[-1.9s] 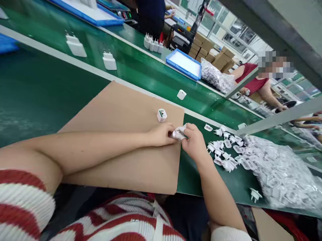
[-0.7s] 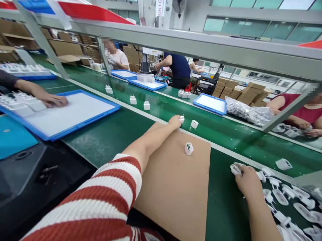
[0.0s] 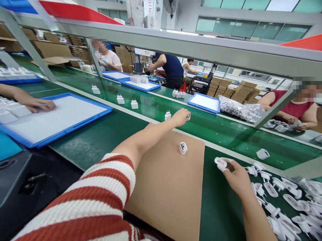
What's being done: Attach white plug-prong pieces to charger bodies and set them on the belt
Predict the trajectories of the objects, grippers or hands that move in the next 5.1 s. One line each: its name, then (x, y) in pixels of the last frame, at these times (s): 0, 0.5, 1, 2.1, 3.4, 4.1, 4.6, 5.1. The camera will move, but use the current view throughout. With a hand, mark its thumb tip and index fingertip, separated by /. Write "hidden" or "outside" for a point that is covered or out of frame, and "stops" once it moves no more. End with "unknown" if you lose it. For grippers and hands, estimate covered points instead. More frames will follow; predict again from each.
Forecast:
white charger body: (188, 116) (202, 176) (197, 170) (196, 173) (163, 121) stops
white charger body: (183, 148) (183, 148) (183, 148) (183, 148) (183, 150) (192, 167) stops
white plug-prong piece: (221, 164) (219, 164) (204, 168) (198, 170) (164, 119) stops
white plug-prong piece: hidden hidden hidden hidden (235, 171) (223, 169) (200, 162) (188, 164)
left hand: (188, 120)/(191, 117) (199, 180)/(202, 171) (201, 178)/(199, 173) (201, 179)/(197, 175) (183, 155)/(185, 150) (195, 175)/(194, 167) (193, 175)/(194, 170) (195, 176)/(191, 172)
right hand: (223, 167)/(221, 160) (215, 164)/(213, 158) (209, 170)/(202, 163) (203, 171)/(200, 159) (233, 169)/(230, 167) (218, 169)/(218, 159) (204, 166)/(205, 161) (198, 167)/(192, 163)

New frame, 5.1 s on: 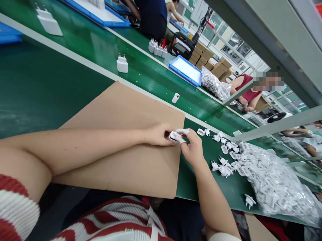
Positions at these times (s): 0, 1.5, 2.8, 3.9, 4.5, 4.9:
white charger body: (174, 137) (179, 96) (130, 66) stops
white charger body: (176, 98) (176, 98) (177, 135) (174, 136) (176, 136) (179, 123)
white plug-prong piece: (176, 135) (180, 92) (129, 59) stops
white plug-prong piece: hidden (207, 134) (192, 139) (178, 135) (179, 134) (181, 120)
left hand: (176, 144)/(172, 141) (177, 102)/(176, 93) (176, 140)/(177, 135) (176, 141)/(173, 137) (176, 140)/(173, 136) (178, 128)/(178, 120)
right hand: (180, 137)/(175, 132) (203, 137)/(200, 132) (183, 135)/(187, 125) (181, 136)/(174, 133) (182, 136)/(176, 136) (190, 142)/(195, 129)

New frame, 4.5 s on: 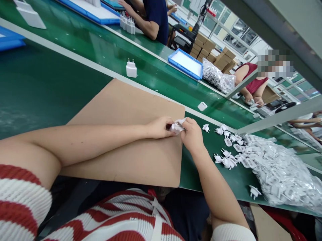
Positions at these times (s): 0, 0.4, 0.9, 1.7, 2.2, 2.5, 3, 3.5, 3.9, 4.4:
white charger body: (175, 129) (177, 116) (164, 81) (44, 17) stops
white charger body: (202, 106) (202, 106) (202, 106) (202, 103) (188, 133) (179, 128) (173, 127) (173, 126) (178, 130) (183, 101)
white plug-prong piece: (178, 125) (178, 113) (165, 77) (37, 5) stops
white plug-prong piece: hidden hidden (205, 139) (209, 126) (195, 130) (182, 127) (177, 127) (177, 125) (180, 128) (181, 98)
left hand: (177, 134)/(174, 131) (178, 122)/(179, 115) (165, 86)/(160, 74) (186, 107)/(184, 102) (177, 137)/(177, 128) (178, 137)/(176, 131) (177, 135)/(176, 133) (177, 135)/(176, 132) (178, 136)/(174, 134) (179, 106)/(177, 101)
right hand: (183, 130)/(177, 130) (192, 136)/(196, 123) (203, 146)/(201, 138) (202, 128)/(200, 120) (190, 128)/(188, 125) (187, 132)/(183, 128) (183, 131)/(176, 131) (183, 131)/(176, 131) (182, 133)/(176, 132) (203, 131)/(204, 123)

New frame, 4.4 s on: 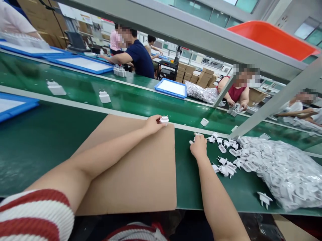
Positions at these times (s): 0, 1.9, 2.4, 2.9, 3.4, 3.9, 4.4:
white charger body: (164, 120) (121, 107) stops
white charger body: (204, 122) (204, 122) (204, 122) (204, 122) (172, 115) (172, 133) (167, 150)
white plug-prong piece: (165, 118) (120, 102) stops
white plug-prong piece: (197, 136) hidden hidden (186, 138) (186, 145) (196, 141) (173, 147)
left hand: (167, 124)/(164, 120) (163, 120)/(162, 121) (164, 122)/(164, 122) (162, 123)/(161, 124) (168, 118)/(171, 109) (172, 135)/(171, 132) (172, 154)/(167, 151)

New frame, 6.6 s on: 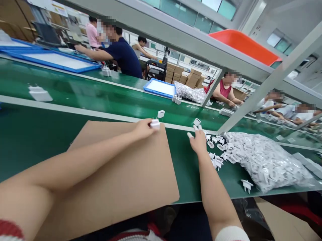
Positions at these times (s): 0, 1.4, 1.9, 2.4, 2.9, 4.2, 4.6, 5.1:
white charger body: (155, 125) (67, 97) stops
white charger body: (161, 114) (164, 146) (158, 146) (159, 145) (165, 148) (126, 107) stops
white charger body: (197, 122) (197, 122) (197, 122) (197, 122) (197, 122) (154, 112) (161, 120) (163, 146)
white plug-prong piece: (155, 122) (64, 92) stops
white plug-prong piece: hidden (170, 141) (158, 143) (159, 141) (167, 144) (125, 102) stops
white plug-prong piece: hidden hidden hidden hidden hidden (188, 137) (179, 140) (171, 141)
left hand: (158, 130)/(156, 125) (167, 153)/(166, 146) (167, 150)/(162, 149) (167, 151)/(162, 149) (161, 150)/(163, 144) (157, 113)/(150, 104) (159, 123)/(162, 116) (164, 152)/(165, 146)
right hand: (189, 134)/(191, 128) (172, 142)/(169, 139) (169, 145)/(163, 143) (171, 146)/(166, 147) (171, 146)/(166, 147) (186, 136)/(187, 133) (177, 142)/(176, 134) (169, 141)/(169, 137)

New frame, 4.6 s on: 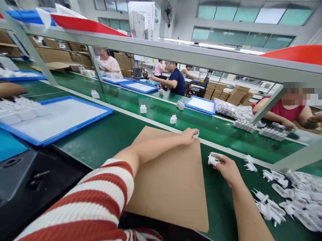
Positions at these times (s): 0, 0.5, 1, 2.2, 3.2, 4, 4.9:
white charger body: (196, 135) (197, 161) (192, 159) (191, 159) (199, 161) (198, 161) (189, 128)
white plug-prong piece: (213, 160) (205, 158) (199, 159) (197, 159) (197, 158) (192, 154) (186, 124)
left hand: (194, 137)/(198, 131) (196, 168)/(197, 162) (197, 167)/(194, 163) (197, 167)/(194, 163) (193, 165)/(193, 161) (197, 162)/(197, 160) (189, 129)/(185, 126)
right hand: (211, 161)/(210, 153) (203, 158)/(203, 154) (199, 159)/(198, 158) (203, 162)/(197, 161) (199, 163)/(197, 163) (197, 168)/(197, 148) (224, 163)/(227, 160)

